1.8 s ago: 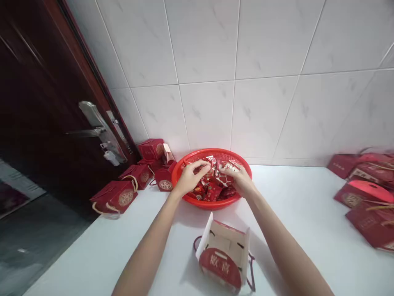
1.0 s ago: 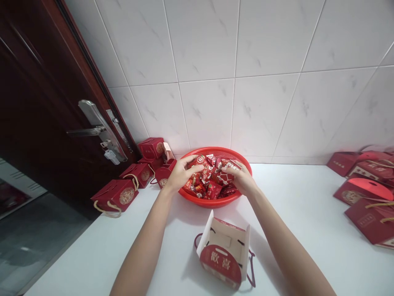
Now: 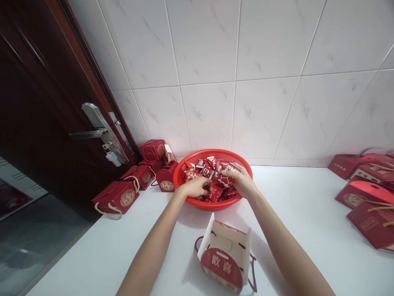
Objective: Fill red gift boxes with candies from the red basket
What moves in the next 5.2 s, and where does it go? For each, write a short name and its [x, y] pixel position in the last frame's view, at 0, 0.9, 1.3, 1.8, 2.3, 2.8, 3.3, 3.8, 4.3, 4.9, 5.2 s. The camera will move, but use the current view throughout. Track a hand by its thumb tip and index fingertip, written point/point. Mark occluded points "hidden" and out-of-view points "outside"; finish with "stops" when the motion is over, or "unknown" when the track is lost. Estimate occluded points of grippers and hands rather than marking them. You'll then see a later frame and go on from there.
red gift box with gold characters: [225, 256] [225, 256] [225, 256] [225, 256] [225, 256] [225, 256] [230, 245] [229, 248] stops
handful of red wrapped candies: [228, 172] [228, 172] [228, 172] [227, 173] [229, 171] [230, 172] [240, 193] [231, 214] [227, 223] [226, 235] [226, 244]
dark red wrapped candy: hidden [214, 167] [214, 168] [212, 167] [226, 221] [225, 249] [225, 249] hidden hidden hidden hidden
left hand: [207, 193]/[212, 190] [216, 174]/[215, 162] [217, 169]/[216, 168] [217, 169]/[213, 173] [227, 232]/[225, 216] [219, 239]/[212, 248] [230, 258]/[224, 229] [227, 264]/[227, 228] [223, 265]/[215, 235] [221, 266]/[218, 230] [221, 263]/[216, 231]
right hand: [221, 171]/[224, 160] [221, 171]/[222, 165] [220, 173]/[222, 162] [220, 173]/[221, 164] [221, 172]/[223, 161] [220, 172]/[223, 162] [237, 208]/[229, 193] [228, 230]/[219, 223] [220, 231]/[228, 213] [224, 223]/[221, 222] [230, 229]/[221, 229]

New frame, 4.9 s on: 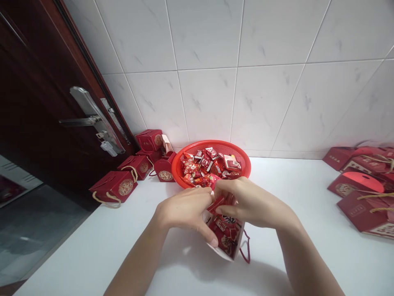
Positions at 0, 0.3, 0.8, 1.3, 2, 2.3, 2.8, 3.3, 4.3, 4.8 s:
red gift box with gold characters: [224, 234] [225, 233] [224, 235] [222, 233] [224, 230] [223, 230] [222, 230] [221, 230] [221, 229] [248, 239]
handful of red wrapped candies: [224, 220] [225, 229] [227, 243] [226, 228] [226, 228] [226, 228] hidden hidden hidden hidden
left hand: [219, 248]/[216, 216] [219, 245]/[214, 218] [218, 249]/[217, 214] [220, 244]/[213, 214] [225, 233]/[227, 218] [232, 233]/[233, 219] [224, 238]/[221, 227] [220, 230]/[210, 230] [214, 224]/[213, 221] [246, 234]/[237, 219]
right hand: [223, 210]/[220, 209] [228, 215]/[219, 215] [222, 238]/[220, 248] unknown

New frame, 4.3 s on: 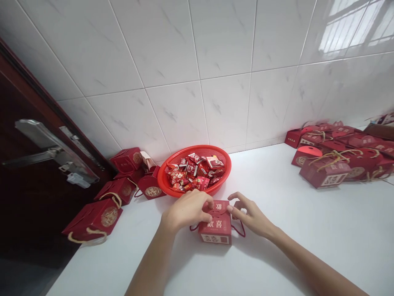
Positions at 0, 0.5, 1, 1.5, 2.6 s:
red gift box with gold characters: [216, 222] [239, 222] [239, 223] [238, 223] [240, 200]
left hand: [209, 220]/[208, 217] [237, 218]/[228, 209] [229, 226]/[235, 212] [221, 202]/[227, 186] [227, 190]/[226, 164]
right hand: [227, 205]/[228, 203] [237, 204]/[237, 199] [239, 210]/[236, 215] [241, 209]/[236, 215] [251, 175]/[244, 173]

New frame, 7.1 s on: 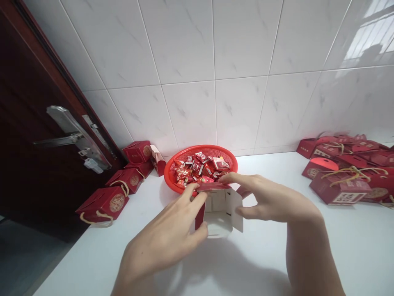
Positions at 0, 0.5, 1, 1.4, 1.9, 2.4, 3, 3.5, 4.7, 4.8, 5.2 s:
red gift box with round gold emblem: [217, 210] [226, 224] [224, 228] [224, 226] [226, 230] [227, 232] [227, 227] [227, 224] [230, 221] stops
left hand: [204, 223]/[209, 209] [198, 240]/[220, 214] [202, 243]/[220, 204] [199, 239]/[216, 205] [202, 249]/[217, 212] [203, 252]/[218, 211] [204, 236]/[206, 210] [202, 232]/[199, 212] [231, 231]/[225, 238] [231, 232]/[225, 238] [232, 249]/[231, 248]
right hand: [238, 209]/[217, 189] [253, 217]/[224, 202] [242, 220]/[218, 202] [241, 211]/[220, 203] [240, 226]/[216, 200] [241, 241]/[218, 199] [237, 242]/[214, 196] [232, 223]/[218, 192] [230, 208]/[221, 192] [232, 208]/[221, 192] [234, 211]/[220, 193]

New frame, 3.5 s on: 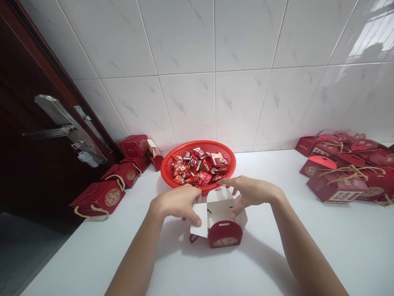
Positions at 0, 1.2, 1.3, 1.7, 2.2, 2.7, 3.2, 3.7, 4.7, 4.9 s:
handful of red and white wrapped candies: hidden hidden hidden hidden hidden hidden [211, 158] [213, 158] [220, 151] [225, 149]
left hand: [198, 227]/[196, 208] [227, 228]/[221, 234] [227, 228]/[221, 234] [228, 245]/[226, 244] [195, 162]/[196, 162] [193, 168]/[197, 166] [209, 165]/[208, 158] [212, 166]/[210, 157] [205, 152]/[208, 156] [207, 164]/[208, 160]
right hand: [228, 219]/[215, 189] [226, 204]/[218, 189] [229, 204]/[218, 188] [230, 207]/[217, 189] [228, 181]/[221, 175] [225, 175]/[217, 174] [214, 164]/[212, 160] [212, 157]/[217, 161] [219, 152]/[221, 153] [226, 149]/[228, 151]

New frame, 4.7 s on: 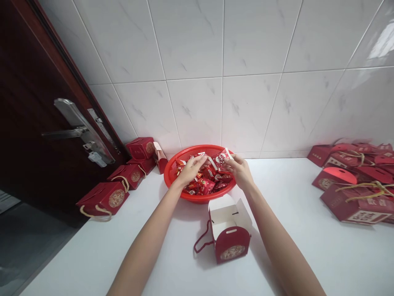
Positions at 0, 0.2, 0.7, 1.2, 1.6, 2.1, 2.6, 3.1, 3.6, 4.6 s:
handful of red and white wrapped candies: [224, 158] [230, 155] [235, 156] [236, 156] [235, 156] [234, 157] stops
left hand: [209, 158]/[212, 161] [211, 170]/[212, 166] [204, 173]/[203, 175] [209, 177]/[219, 167] [211, 158]/[208, 163] [214, 166]/[216, 164] [215, 174]/[219, 169] [218, 157]/[218, 157] [219, 156]/[219, 153] [221, 173]/[224, 170]
right hand: [223, 159]/[225, 159] [231, 156]/[233, 158] [235, 153]/[237, 155] [235, 152]/[235, 154] [235, 152]/[236, 155] [234, 152]/[236, 155] [234, 152]/[236, 155] [232, 152]/[234, 152] [228, 153]/[227, 153] [228, 156]/[233, 154]

